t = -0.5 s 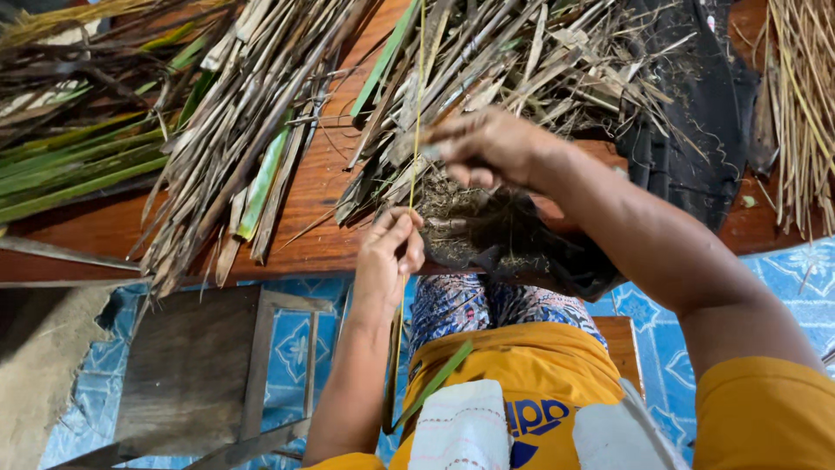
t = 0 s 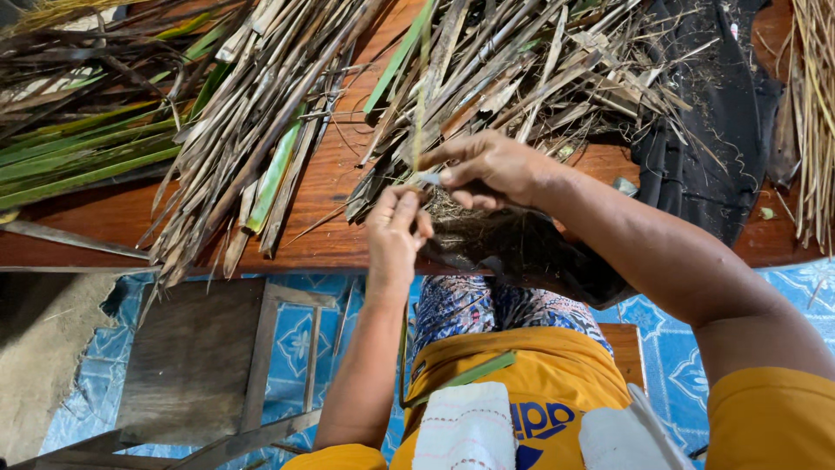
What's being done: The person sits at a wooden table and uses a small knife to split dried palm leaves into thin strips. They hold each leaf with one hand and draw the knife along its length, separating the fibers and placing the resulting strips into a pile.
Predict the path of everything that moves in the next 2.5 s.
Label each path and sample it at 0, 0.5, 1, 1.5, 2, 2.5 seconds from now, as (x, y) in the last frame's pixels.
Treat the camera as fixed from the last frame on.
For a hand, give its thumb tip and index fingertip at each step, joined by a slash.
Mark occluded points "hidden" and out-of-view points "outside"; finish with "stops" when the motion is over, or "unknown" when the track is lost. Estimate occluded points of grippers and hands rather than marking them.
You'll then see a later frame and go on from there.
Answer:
small knife: (432, 178) (458, 111) (444, 141) (432, 161) (426, 139) (467, 71)
thin yellow-green palm leaf strip: (417, 141) (445, 155) (431, 163) (422, 137) (417, 148) (449, 157)
left hand: (410, 195)/(422, 193) (419, 234)/(436, 240) (411, 232)/(423, 220) (411, 181)/(420, 176) (407, 201)/(417, 199) (431, 240)/(438, 239)
right hand: (447, 178)/(421, 170) (468, 111)/(458, 118) (453, 140)/(434, 129) (446, 162)/(422, 151) (442, 143)/(421, 133) (483, 76)/(472, 71)

